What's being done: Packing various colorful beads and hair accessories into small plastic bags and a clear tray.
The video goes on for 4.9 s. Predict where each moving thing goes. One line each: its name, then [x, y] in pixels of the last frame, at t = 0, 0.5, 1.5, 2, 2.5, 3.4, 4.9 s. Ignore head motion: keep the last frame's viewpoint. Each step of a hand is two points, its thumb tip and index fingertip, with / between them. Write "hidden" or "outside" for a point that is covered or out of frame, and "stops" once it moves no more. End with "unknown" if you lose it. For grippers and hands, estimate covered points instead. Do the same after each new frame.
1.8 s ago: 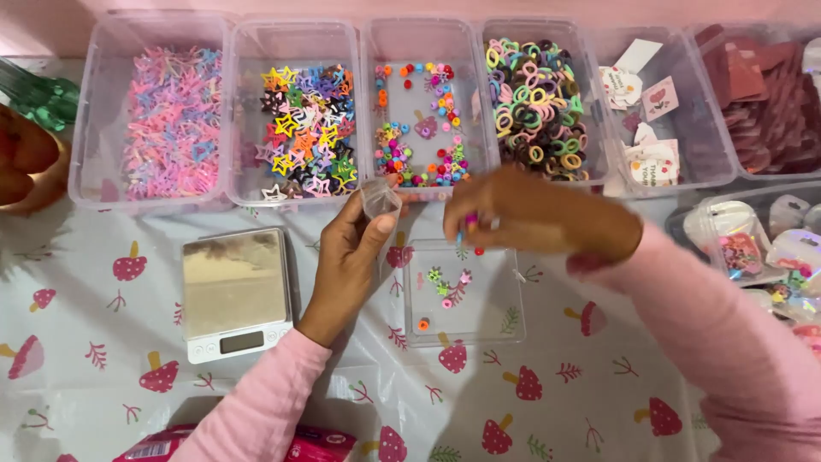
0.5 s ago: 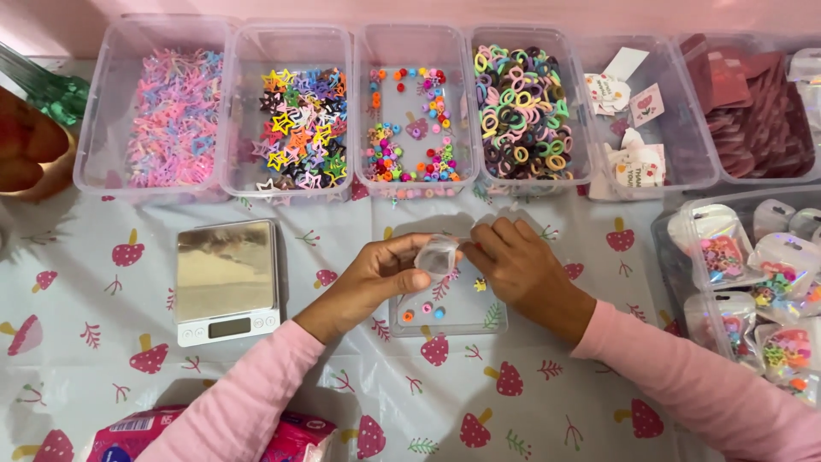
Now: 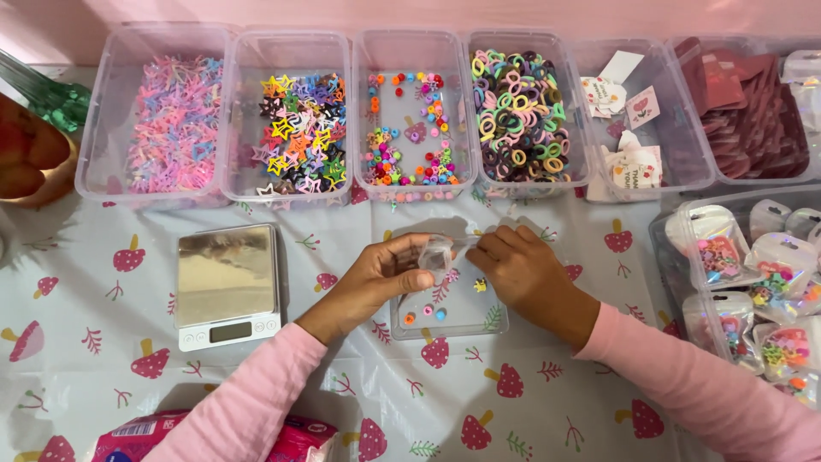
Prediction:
small clear holographic zip pouch: [435, 259] [456, 277] [436, 251] [455, 264] [411, 244] [419, 251] [396, 243]
small yellow crown clip: [481, 286] [481, 286] [481, 286] [481, 286] [460, 281] [420, 270] [404, 257]
left hand: [436, 278]/[449, 242] [453, 290]/[472, 258] [435, 261]/[449, 232] [449, 287]/[463, 255] [405, 235]/[429, 211] [409, 242]/[434, 214] [368, 207]/[416, 205]
right hand: [476, 260]/[474, 257] [471, 268]/[468, 261] [485, 261]/[477, 255] [486, 254]/[478, 255] [479, 280]/[475, 273] [469, 244]/[460, 240] [439, 314]/[439, 308]

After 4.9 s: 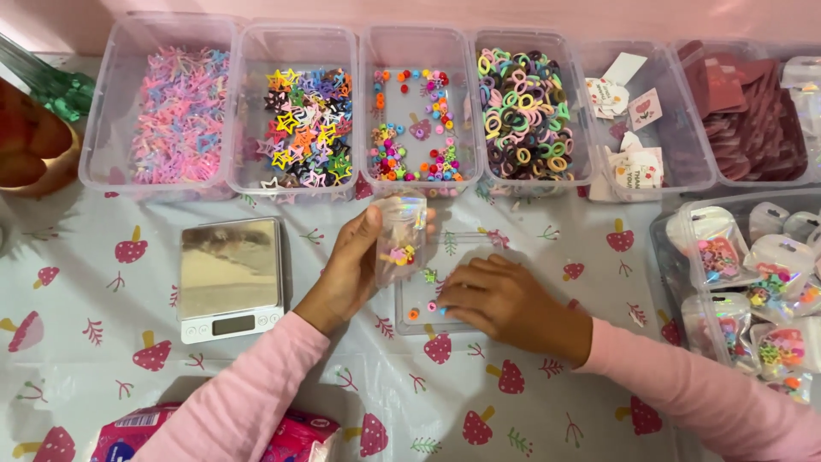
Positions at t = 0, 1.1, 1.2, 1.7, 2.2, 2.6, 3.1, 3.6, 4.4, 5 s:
small clear holographic zip pouch: [400, 239] [408, 237] [412, 239] [407, 243] [426, 251] [449, 280] [392, 228] [412, 240] [404, 236] [443, 258]
pink bead: [431, 305] [431, 305] [431, 305] [431, 305] [431, 305] [431, 305] [431, 305] [431, 305] [431, 305] [464, 254]
blue bead: [443, 309] [412, 240] [418, 245] [416, 247] [430, 261] [452, 293] hidden hidden hidden hidden
small yellow crown clip: [408, 253] [403, 258] [410, 263] [410, 264] [420, 278] hidden hidden hidden hidden hidden
small green clip: [430, 275] [430, 275] [433, 272] [454, 258] [479, 241] [466, 258] [394, 230] [414, 249] [407, 235] hidden
left hand: [374, 202]/[420, 202] [396, 220]/[420, 194] [399, 221]/[428, 199] [377, 203]/[429, 214] [419, 236]/[447, 219] [450, 270]/[480, 249] [373, 202]/[402, 182] [398, 218]/[429, 198] [391, 211]/[417, 192] [440, 263]/[459, 234]
right hand: [442, 310]/[442, 305] [444, 278]/[426, 270] [443, 280]/[430, 274] [445, 291]/[433, 290] [486, 252]/[474, 252] [474, 262]/[467, 262] [448, 277]/[416, 263] [461, 266]/[457, 269] [440, 300]/[434, 303] [470, 260]/[459, 261]

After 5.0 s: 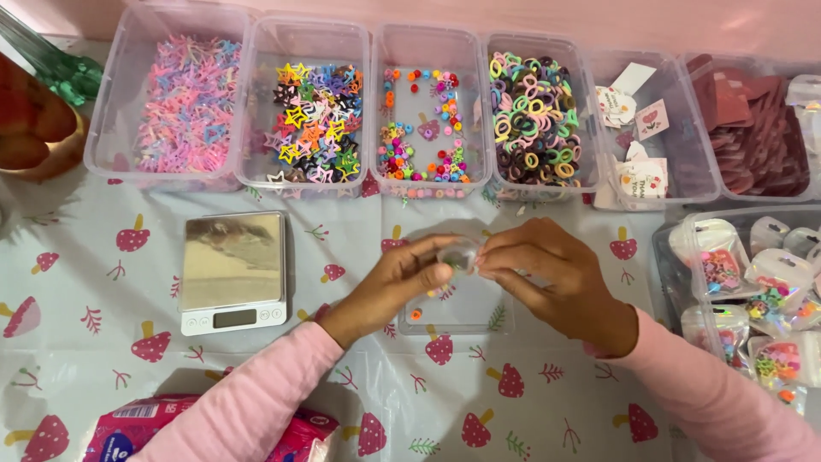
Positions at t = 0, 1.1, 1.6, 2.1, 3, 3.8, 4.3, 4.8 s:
small clear holographic zip pouch: [453, 263] [424, 242] [401, 216] [398, 219] [455, 273] [440, 259] [575, 171] [582, 163]
left hand: [450, 268]/[469, 239] [418, 232]/[435, 209] [385, 202]/[408, 174] [382, 203]/[401, 175] [451, 265]/[475, 237] [429, 244]/[447, 226] [582, 146]/[584, 140] [589, 136]/[595, 128]
right hand: [482, 267]/[472, 268] [463, 278]/[454, 282] [443, 254]/[431, 245] [408, 272]/[403, 269] [499, 251]/[491, 244] [654, 104]/[644, 104] [580, 118]/[580, 89] [607, 91]/[604, 88]

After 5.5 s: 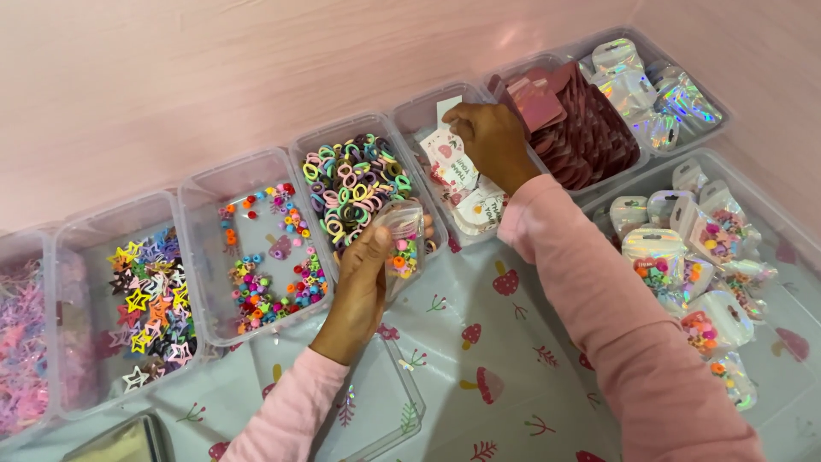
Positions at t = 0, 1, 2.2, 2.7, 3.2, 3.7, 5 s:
small clear holographic zip pouch: [400, 244] [309, 435] [338, 435] [331, 439] [317, 442] [322, 436] [341, 437]
small printed thank-you card: [452, 132] [335, 381] [316, 434] [317, 449] [305, 452] [313, 447] [333, 445]
left hand: [384, 225]/[409, 204] outside/[316, 392] [289, 441]/[346, 390] [291, 446]/[339, 392] [275, 429]/[338, 428] [282, 423]/[341, 440] [324, 435]/[328, 427]
right hand: [456, 122]/[446, 122] [329, 380]/[334, 376] [345, 416]/[325, 409] [332, 429]/[322, 437] [324, 439]/[311, 442] [331, 445]/[322, 440] [348, 411]/[324, 399]

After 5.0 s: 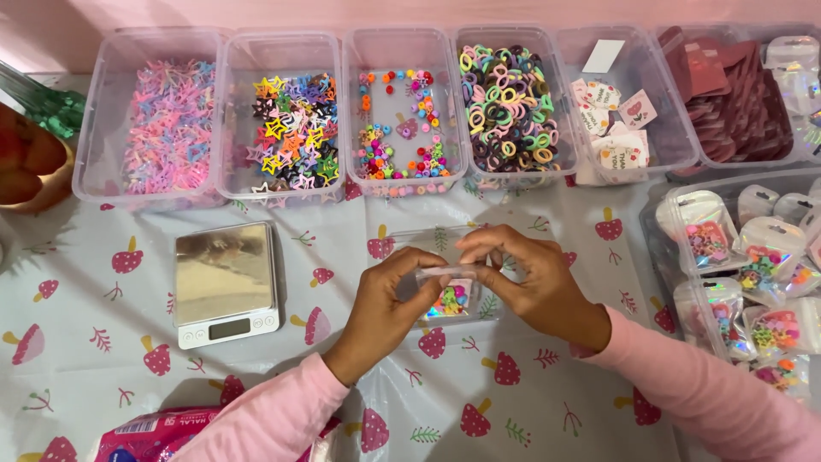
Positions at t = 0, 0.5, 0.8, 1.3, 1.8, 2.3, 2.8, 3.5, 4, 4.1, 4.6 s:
small clear holographic zip pouch: [448, 291] [444, 297] [449, 289] [478, 221] [702, 204] [783, 223] [748, 226] stops
empty holographic zip pouch: hidden hidden hidden hidden hidden hidden hidden [788, 99] outside outside [647, 167]
left hand: [446, 278]/[451, 273] [443, 285]/[443, 285] [447, 277]/[450, 268] [413, 251]/[421, 235] [419, 259]/[423, 244] [406, 268]/[414, 259] [482, 267]/[491, 259] [672, 194]/[676, 181] [691, 186]/[706, 161] [672, 182]/[684, 152] [467, 220]/[473, 176]
right hand: [472, 267]/[463, 245] [467, 276]/[449, 251] [464, 271]/[450, 252] [507, 206]/[496, 187] [741, 175]/[767, 145] outside outside [771, 101]/[798, 80] outside outside [677, 150]/[672, 148]

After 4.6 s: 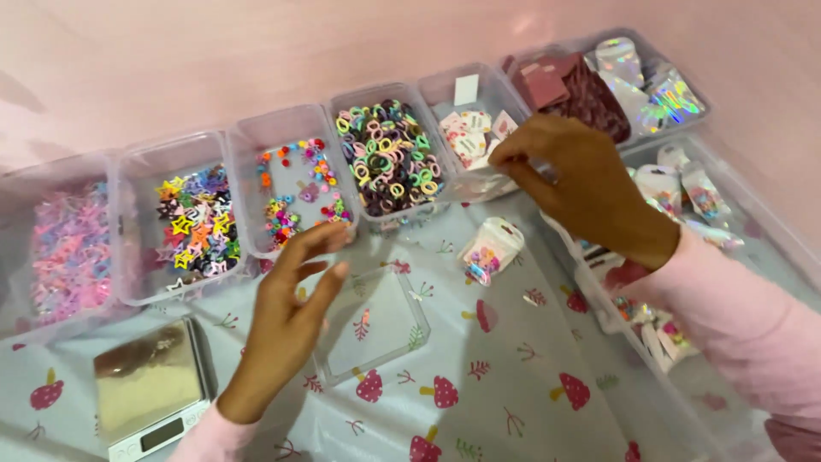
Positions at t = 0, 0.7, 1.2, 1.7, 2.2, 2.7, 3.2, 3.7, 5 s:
empty holographic zip pouch: [485, 182] [349, 299] [357, 302] [362, 302] [348, 289] [364, 306] [366, 308] [355, 294] [359, 304]
white-topped pouch filled with beads: [490, 250] [482, 256] [491, 230] [676, 205] hidden hidden hidden hidden hidden
left hand: [344, 267]/[344, 227] [351, 296]/[348, 265] [359, 302]/[355, 272] [365, 302]/[362, 274] [352, 301]/[334, 247] [354, 303]/[357, 276] [353, 300]/[357, 295] [355, 297]/[347, 273] [363, 313]/[383, 276]
right hand: [502, 164]/[497, 163] [472, 280]/[466, 227] [505, 256]/[474, 238] [670, 207]/[639, 180] [366, 273]/[354, 252] [386, 274]/[386, 268] [381, 277]/[368, 282] [372, 296]/[360, 293] [375, 310]/[374, 304]

